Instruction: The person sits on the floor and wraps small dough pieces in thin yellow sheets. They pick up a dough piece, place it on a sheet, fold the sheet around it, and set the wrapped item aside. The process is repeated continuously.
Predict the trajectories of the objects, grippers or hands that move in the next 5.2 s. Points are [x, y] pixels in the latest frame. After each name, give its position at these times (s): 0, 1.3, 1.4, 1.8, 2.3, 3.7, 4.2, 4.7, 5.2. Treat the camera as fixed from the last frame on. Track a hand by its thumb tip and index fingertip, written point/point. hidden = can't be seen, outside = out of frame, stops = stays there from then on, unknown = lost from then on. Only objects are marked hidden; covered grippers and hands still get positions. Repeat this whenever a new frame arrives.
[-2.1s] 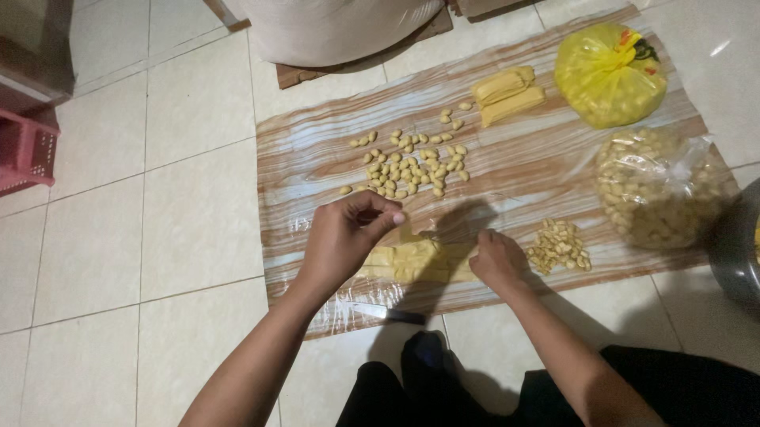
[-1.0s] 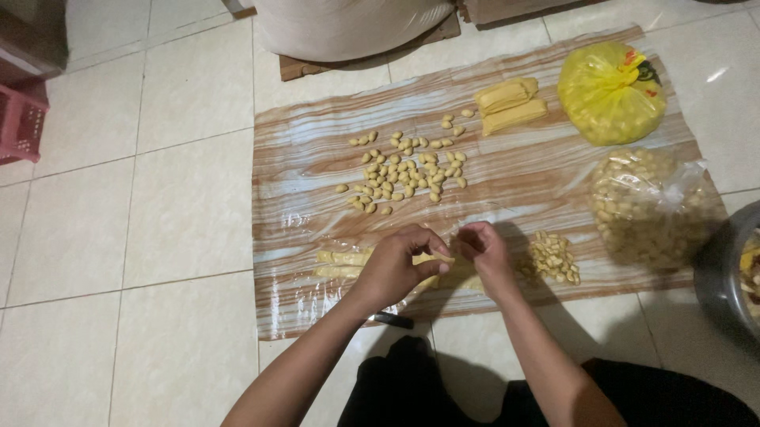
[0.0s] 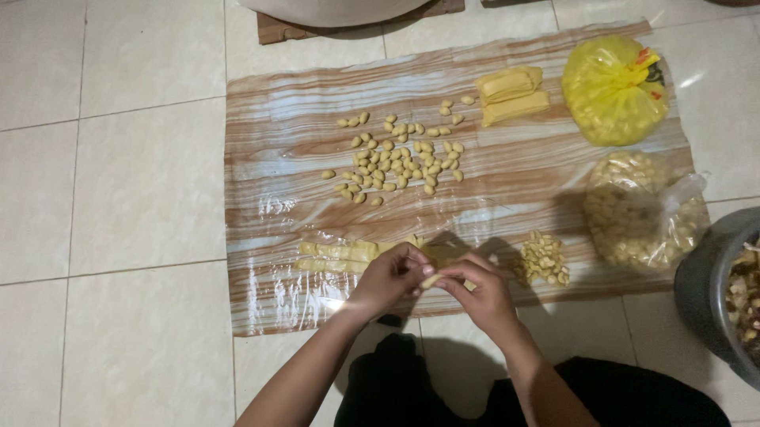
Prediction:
thin yellow dough strip: [429, 281] hidden hidden [456, 251] [441, 255] [440, 277] [423, 248] hidden hidden
left hand: [431, 271]/[428, 269] [465, 258]/[460, 254] [476, 236]/[485, 217] [462, 268]/[458, 266] [443, 260]/[438, 266] [437, 273]/[432, 265] [441, 277]/[443, 245] [451, 278]/[448, 270] [461, 244]/[483, 218]
right hand: [439, 287]/[440, 273] [465, 272]/[465, 269] [475, 263]/[479, 261] [523, 256]/[523, 247] [504, 280]/[506, 267] [441, 285]/[443, 273] [452, 284]/[445, 253] [453, 285]/[456, 274] [474, 268]/[476, 263]

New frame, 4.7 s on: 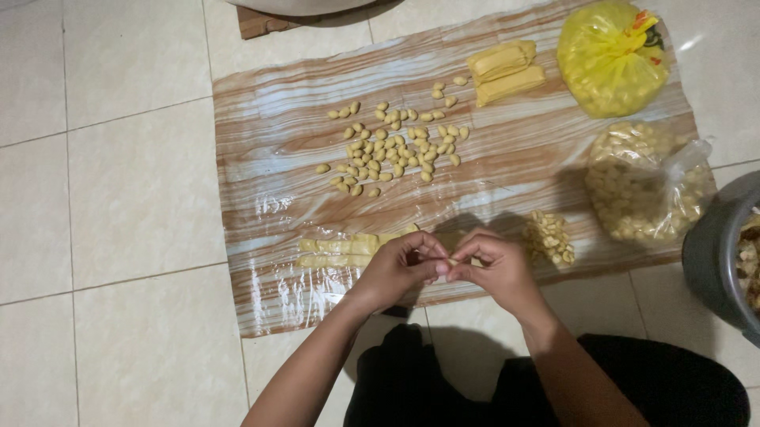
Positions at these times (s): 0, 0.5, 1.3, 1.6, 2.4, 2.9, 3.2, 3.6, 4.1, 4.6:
thin yellow dough strip: hidden hidden [432, 244] [432, 247] [412, 244] [410, 246] [409, 248] [408, 249] [430, 227] [459, 199]
left hand: [446, 266]/[443, 257] [454, 230]/[474, 201] [432, 248]/[429, 243] [440, 261]/[430, 246] [429, 255]/[430, 245] [431, 261]/[434, 251] [427, 251]/[426, 229] [435, 256]/[432, 253] [450, 226]/[466, 198] [436, 191]/[450, 190]
right hand: [448, 272]/[451, 260] [469, 252]/[471, 247] [522, 233]/[519, 226] [500, 230]/[497, 221] [428, 268]/[432, 252] [436, 263]/[437, 253] [437, 264]/[434, 242] [440, 262]/[440, 254] [464, 245]/[464, 240] [523, 256]/[522, 250]

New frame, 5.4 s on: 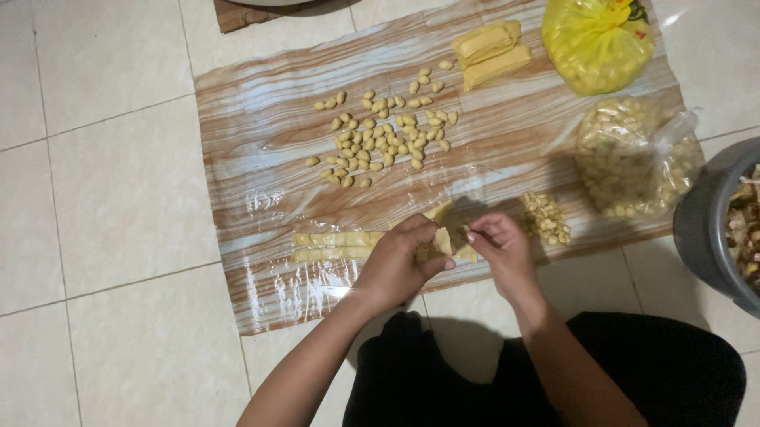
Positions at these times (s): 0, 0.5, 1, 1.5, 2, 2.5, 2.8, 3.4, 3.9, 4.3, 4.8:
thin yellow dough strip: [442, 237] [437, 236] [432, 250] [427, 224] [424, 233] [413, 227] [406, 223] [415, 219] [423, 216] [428, 214] [426, 234]
small oval dough piece: [467, 229] [438, 244] [424, 247] [429, 248] [433, 248] [435, 250] [438, 252] [435, 255] [441, 251] [454, 202] [469, 146]
left hand: [452, 267]/[444, 243] [444, 254]/[446, 239] [422, 245]/[417, 233] [430, 249]/[431, 244] [424, 237]/[417, 223] [427, 249]/[432, 246] [426, 246]/[424, 219] [430, 253]/[431, 248] [440, 251]/[438, 244] [432, 212]/[435, 196] [417, 228]/[426, 229]
right hand: [471, 240]/[473, 227] [438, 253]/[448, 229] [432, 267]/[430, 231] [437, 258]/[437, 242] [421, 258]/[423, 242] [436, 254]/[436, 244] [442, 257]/[432, 230] [440, 253]/[437, 246] [438, 257]/[447, 247] [457, 240]/[463, 238] [529, 198]/[527, 199]

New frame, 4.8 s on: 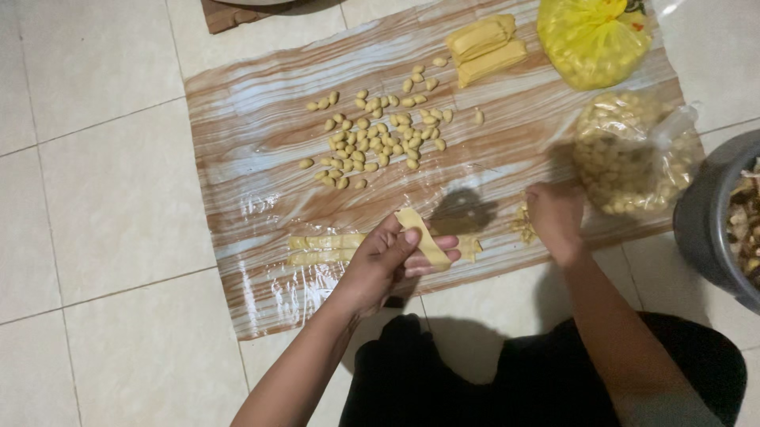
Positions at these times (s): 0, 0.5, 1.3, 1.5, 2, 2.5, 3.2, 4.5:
thin yellow dough strip: [424, 238] [394, 240] [367, 345] [356, 360] [331, 344] [328, 360] [418, 292] hidden
small oval dough piece: hidden hidden hidden hidden hidden outside hidden [432, 271]
left hand: [414, 232]/[425, 232] [401, 257]/[402, 247] [373, 367]/[364, 356] [364, 366]/[353, 367] [338, 355]/[337, 352] [334, 379]/[338, 358] [437, 303]/[423, 301] [423, 266]/[414, 244]
right hand: [531, 196]/[530, 198] [510, 197]/[510, 195] [526, 345]/[528, 330] [573, 416]/[575, 404] outside outside [450, 302]/[447, 291] [441, 277]/[426, 252]

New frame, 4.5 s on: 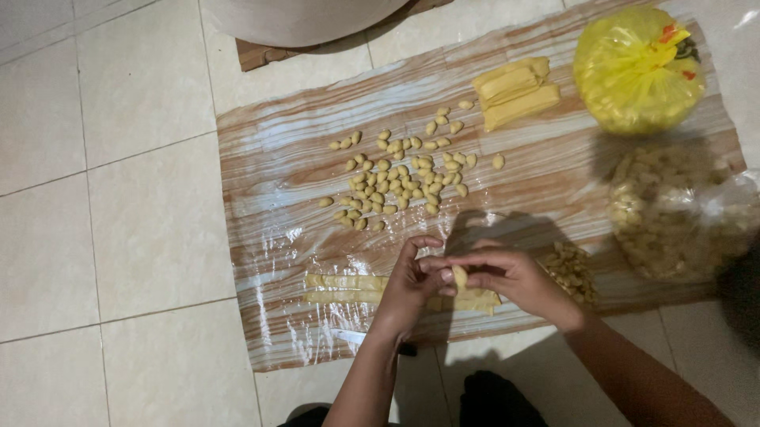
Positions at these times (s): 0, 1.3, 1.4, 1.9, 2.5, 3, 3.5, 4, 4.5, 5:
thin yellow dough strip: hidden hidden hidden [399, 280] [442, 274] [474, 287] [462, 294] [477, 301] hidden hidden
small oval dough piece: hidden hidden hidden hidden hidden [487, 255] [476, 271] [476, 287] [475, 302] [470, 312]
left hand: [450, 272]/[442, 249] [444, 248]/[453, 245] [447, 256]/[457, 249] [351, 293]/[326, 278] [426, 261]/[429, 269] [474, 297]/[467, 291] [470, 280]/[463, 262] [464, 289]/[458, 274] [478, 310]/[478, 291] [467, 301]/[462, 289]
right hand: [468, 284]/[454, 258] [542, 252]/[538, 242] [523, 268]/[521, 262] [494, 270]/[497, 270] [487, 293]/[489, 282] [493, 268]/[495, 256] [472, 285]/[478, 268] [466, 314]/[466, 285] [481, 303]/[477, 280] [475, 318]/[471, 299]

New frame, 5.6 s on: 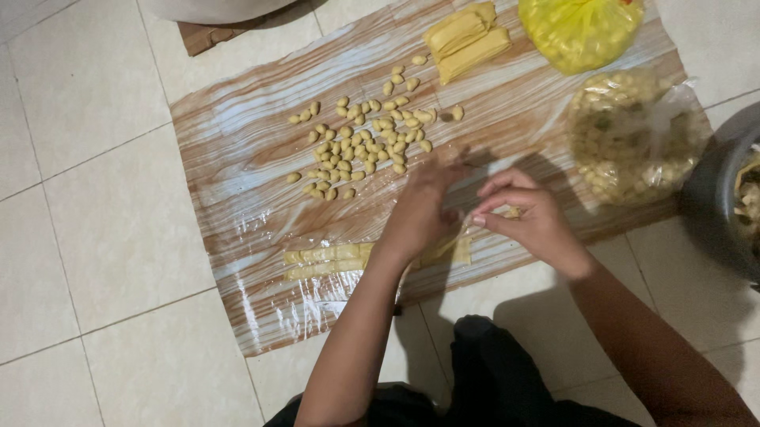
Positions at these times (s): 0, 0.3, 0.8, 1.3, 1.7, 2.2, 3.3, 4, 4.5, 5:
thin yellow dough strip: [442, 249] [451, 238] [425, 248] [438, 228] [385, 233] [373, 249] [451, 251] [449, 273] hidden hidden
small oval dough piece: [441, 133] [437, 68] stops
small oval dough piece: hidden hidden hidden hidden hidden hidden [452, 249] [456, 265] [462, 255] [470, 248]
left hand: [462, 201]/[465, 167] [456, 243]/[456, 236] [432, 254]/[434, 251] [452, 241]/[443, 227] [396, 247]/[390, 235] [385, 264]/[378, 249] [455, 260]/[449, 245] [451, 251]/[445, 240] [462, 262]/[457, 236] [458, 249]/[457, 239]
right hand: [479, 214]/[476, 207] [508, 203]/[505, 204] [507, 213]/[499, 208] [453, 221]/[453, 213] [435, 251]/[428, 247] [383, 295]/[368, 280] [462, 259]/[464, 240] [470, 272]/[464, 251] [473, 259]/[459, 233] [470, 266]/[472, 246]

